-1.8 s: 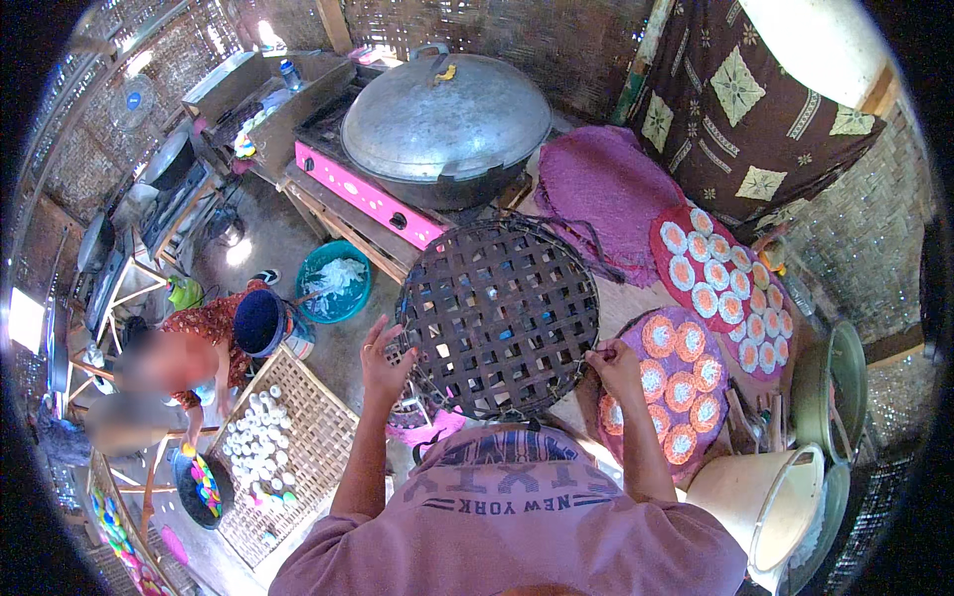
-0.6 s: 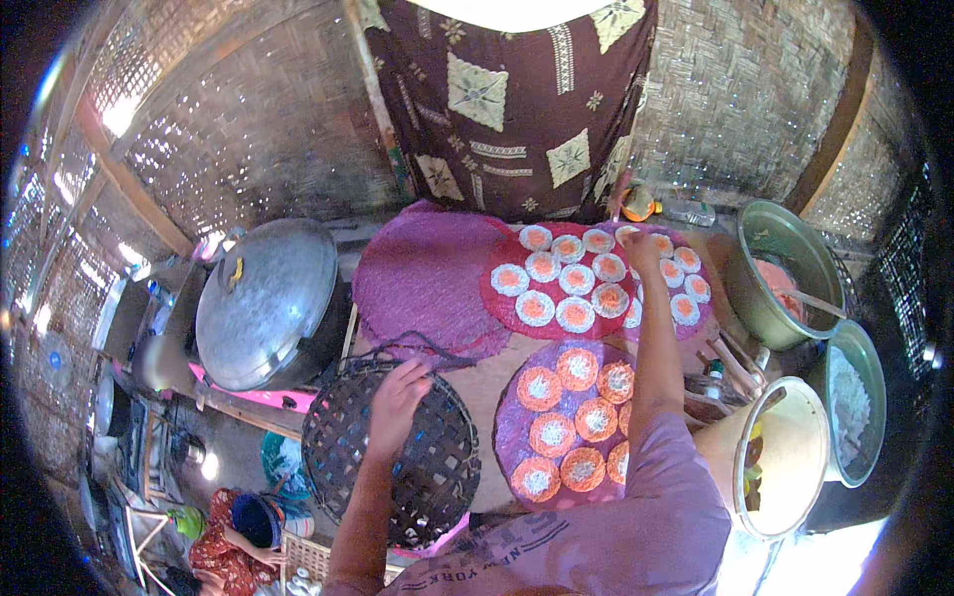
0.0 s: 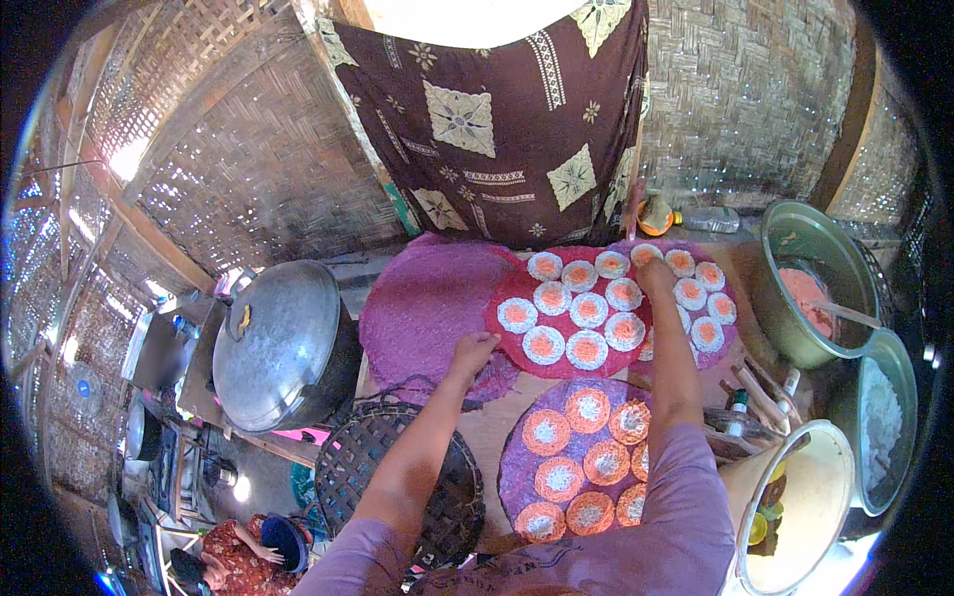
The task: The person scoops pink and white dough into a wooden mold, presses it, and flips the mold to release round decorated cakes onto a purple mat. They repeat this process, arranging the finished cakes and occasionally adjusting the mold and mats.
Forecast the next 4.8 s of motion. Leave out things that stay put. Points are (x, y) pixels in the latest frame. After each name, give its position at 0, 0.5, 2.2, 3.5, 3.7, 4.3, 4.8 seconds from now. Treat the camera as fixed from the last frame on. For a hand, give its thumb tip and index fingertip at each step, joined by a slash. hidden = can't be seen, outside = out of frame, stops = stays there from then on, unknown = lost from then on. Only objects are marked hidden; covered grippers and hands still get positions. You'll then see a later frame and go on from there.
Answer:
red mat with white cakes: (574, 310) (559, 284) (408, 473) stops
yellow mold cup: hidden hidden (749, 526) (749, 526) (747, 520) (763, 499) (752, 500)
green fluted mold cup: hidden hidden hidden hidden (759, 507) (767, 488) (763, 480)
left hand: (498, 338)/(494, 341) (485, 298)/(477, 298) (272, 502)/(271, 496) (358, 459)/(354, 443) (362, 458)/(358, 442) (369, 462)/(365, 449) (374, 467)/(370, 452)
right hand: (640, 266)/(648, 270) (617, 216)/(622, 217) (797, 494)/(795, 482) (759, 518)/(770, 502) (753, 511)/(765, 482) (764, 495)/(771, 460) (754, 508)/(755, 468)

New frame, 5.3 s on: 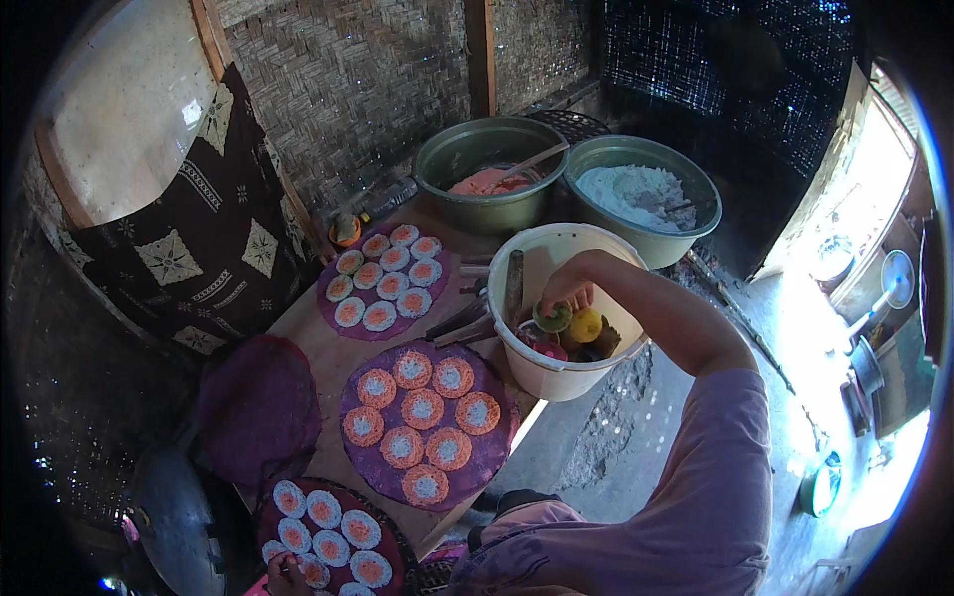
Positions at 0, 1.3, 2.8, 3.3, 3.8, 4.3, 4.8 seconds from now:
yellow mold cup: (552, 322) (579, 340) hidden hidden hidden outside (294, 582)
green fluted mold cup: (552, 313) (579, 331) hidden hidden hidden (369, 591) (288, 566)
light green mold cup: hidden (578, 325) hidden hidden hidden outside outside
left hand: (292, 557)/(284, 550) (287, 562)/(286, 560) outside outside outside outside outside
right hand: (550, 318)/(562, 310) (578, 342)/(561, 341) (370, 423)/(348, 406) (366, 421)/(342, 405) (376, 382)/(345, 356) (365, 589)/(349, 593) (287, 566)/(283, 563)

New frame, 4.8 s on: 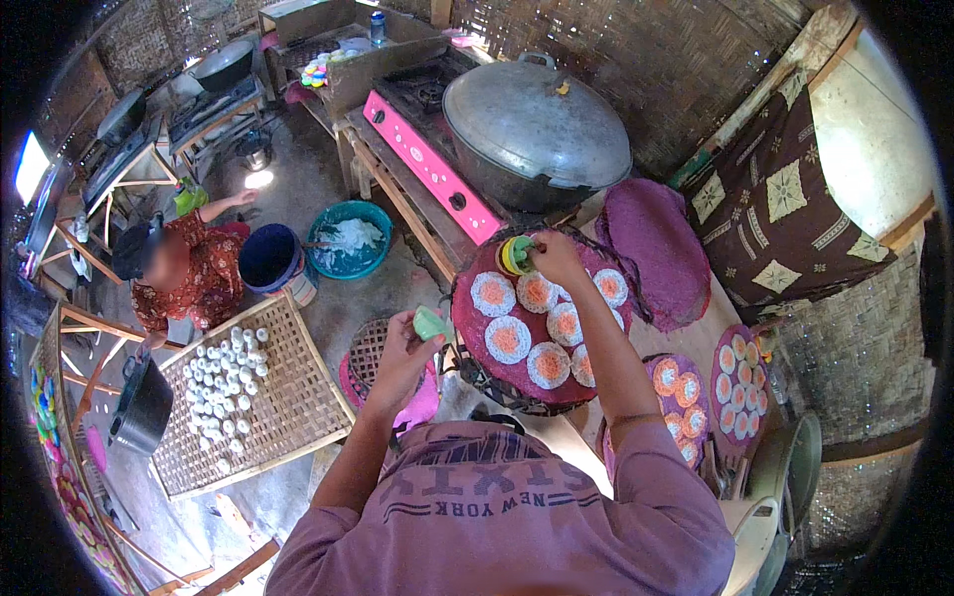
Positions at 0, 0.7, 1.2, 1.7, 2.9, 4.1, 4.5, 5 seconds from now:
purple-lined tray with orange cakes: (666, 414) (666, 414) (666, 414) (666, 414) (666, 414) (660, 390) (586, 324) (551, 318)
yellow mold cup: (511, 256) (591, 251) (593, 255) (593, 255) (593, 255) (593, 255) hidden hidden
green fluted mold cup: (522, 252) (594, 245) (583, 346) (531, 389) (574, 389) (574, 389) hidden hidden
light green mold cup: (429, 323) (466, 325) (451, 313) (460, 311) (476, 321) (475, 321) hidden hidden
left hand: (442, 338)/(423, 309) (469, 345)/(447, 308) (452, 338)/(431, 295) (457, 336)/(442, 292) (466, 340)/(450, 298) (463, 291)/(463, 266) (480, 321)/(481, 297) (459, 332)/(454, 306)
right hand: (528, 255)/(528, 248) (603, 249)/(611, 245) (591, 341)/(593, 337) (542, 385)/(546, 379) (601, 388)/(607, 383) (640, 475)/(643, 462) (607, 408)/(603, 393) (587, 386)/(582, 378)

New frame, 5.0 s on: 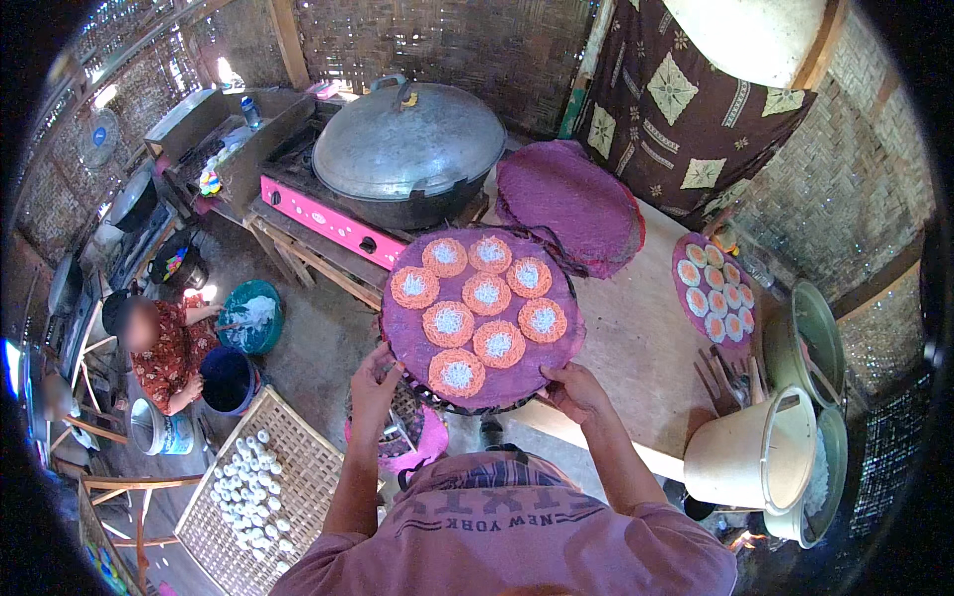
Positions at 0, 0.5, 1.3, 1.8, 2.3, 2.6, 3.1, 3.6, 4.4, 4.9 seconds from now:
light brown mold cup: hidden hidden hidden hidden hidden hidden hidden hidden (791, 436) (647, 431)
pale pink mold cup: hidden hidden hidden hidden hidden hidden hidden hidden (782, 432) (639, 431)
blue mold cup: hidden hidden hidden hidden hidden hidden hidden hidden (789, 427) (614, 412)
left hand: (401, 365)/(389, 344) (395, 363)/(387, 343) (401, 340)/(387, 290) (834, 428)/(831, 349) (784, 419)/(774, 328) (715, 435)/(707, 346) (600, 477)/(607, 399) (545, 491)/(572, 431) (686, 460)/(680, 415) (647, 453)/(659, 404)
right hand: (543, 364)/(537, 358) (540, 377)/(545, 372) (824, 480)/(832, 466) (816, 458)/(816, 449) (754, 447)/(745, 440) (764, 417)/(761, 413) (737, 445)/(730, 441) (742, 448)/(729, 448) (789, 445)/(800, 406) (656, 426)/(659, 409)

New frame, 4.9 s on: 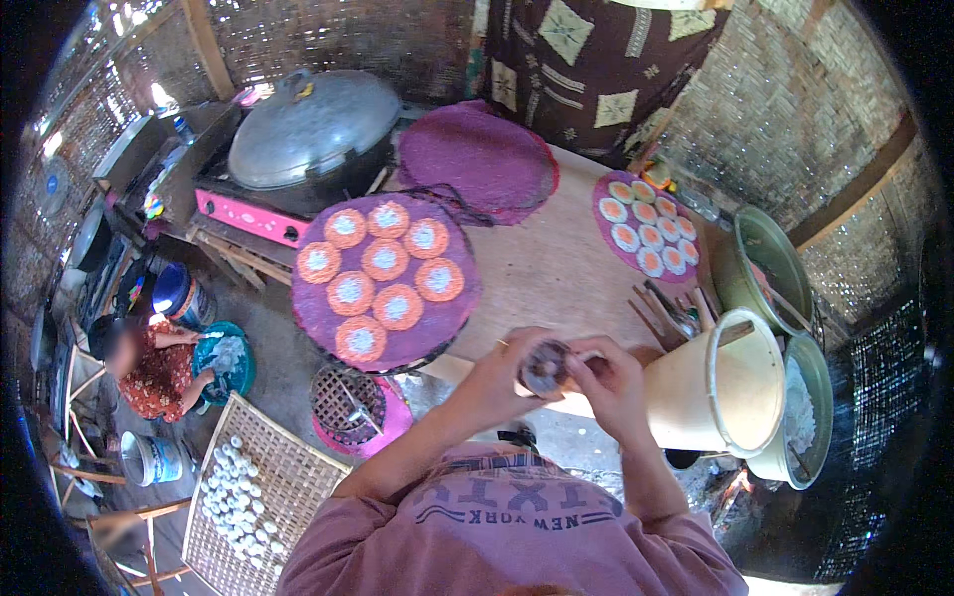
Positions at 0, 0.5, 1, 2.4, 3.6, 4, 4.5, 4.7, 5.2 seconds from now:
purple-lined tray with white cakes: hidden hidden hidden hidden hidden hidden (552, 380) (550, 388) (543, 409)
light brown mold cup: (544, 368) (312, 298) (315, 310) stops
pale pink mold cup: (546, 371) (279, 308) (344, 210) (365, 201) stops
blue mold cup: (504, 350) (280, 320) (338, 223) (422, 205) stops
olive green mold cup: hidden hidden hidden (399, 257) (439, 325) stops
orange mold cup: hidden hidden hidden (409, 252) (527, 351) (545, 348) stops
left hand: (559, 396)/(557, 337) (302, 314)/(272, 287) (353, 233)/(332, 199) (416, 283)/(396, 223) (519, 389)/(504, 329) (446, 474)/(427, 459) (523, 512)/(516, 506) (519, 524)/(513, 519) (475, 519)/(469, 514)
right hand: (564, 364)/(566, 346) (332, 279)/(333, 273) (356, 198)/(354, 193) (416, 244)/(417, 243) (526, 343)/(517, 336) (528, 400)/(524, 389) (553, 391)/(549, 397) (553, 376)/(550, 374) (560, 443)/(560, 434)

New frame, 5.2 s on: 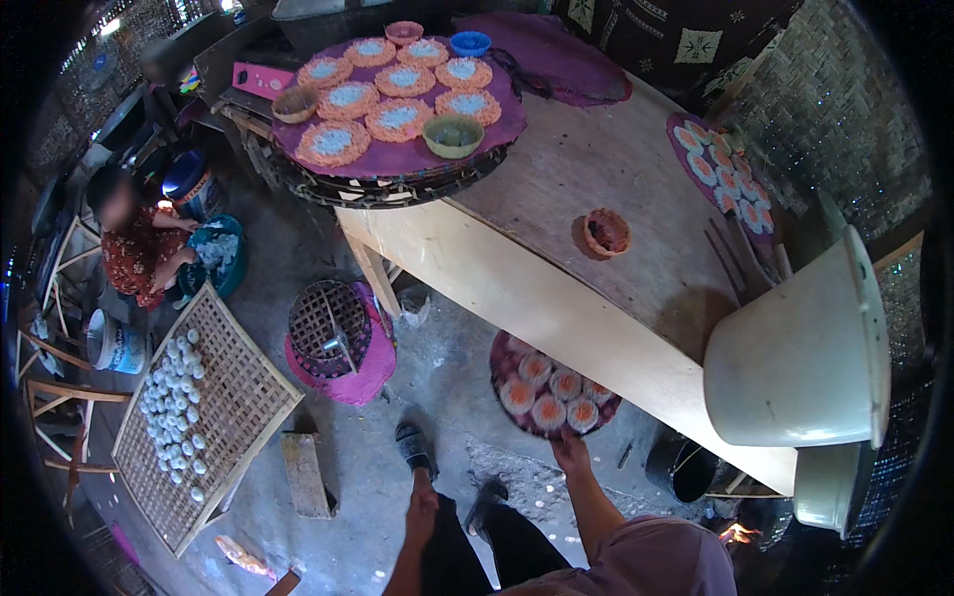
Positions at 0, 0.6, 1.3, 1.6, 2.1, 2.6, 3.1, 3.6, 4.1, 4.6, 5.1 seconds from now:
purple-lined tray with white cakes: (555, 381) (404, 468) (404, 52) (401, 72) (396, 80) (402, 72) stops
orange mold cup: (605, 232) (605, 232) (605, 232) (605, 232) (605, 232) (574, 199) (311, 85) (326, 91) stops
bright pink mold cup: hidden hidden hidden hidden hidden hidden hidden (902, 286) (861, 305) (827, 319) (801, 328)
left hand: (432, 500)/(427, 492) (254, 523)/(267, 499) (269, 116)/(282, 96) (279, 125)/(289, 109) (270, 151)/(274, 129) (242, 178)/(247, 169) (199, 199)/(202, 183) (829, 160)/(836, 145) (739, 354)/(737, 349) (707, 358)/(703, 350) (758, 351)/(747, 338)
right hand: (564, 431)/(566, 421) (530, 505)/(512, 490) (544, 117)/(547, 102) (525, 132)/(531, 122) (540, 135)/(548, 130) (575, 197)/(576, 201) (370, 90)/(384, 78) (922, 332)/(917, 314) (793, 400)/(779, 392) (759, 385)/(745, 375) (761, 373)/(747, 365)

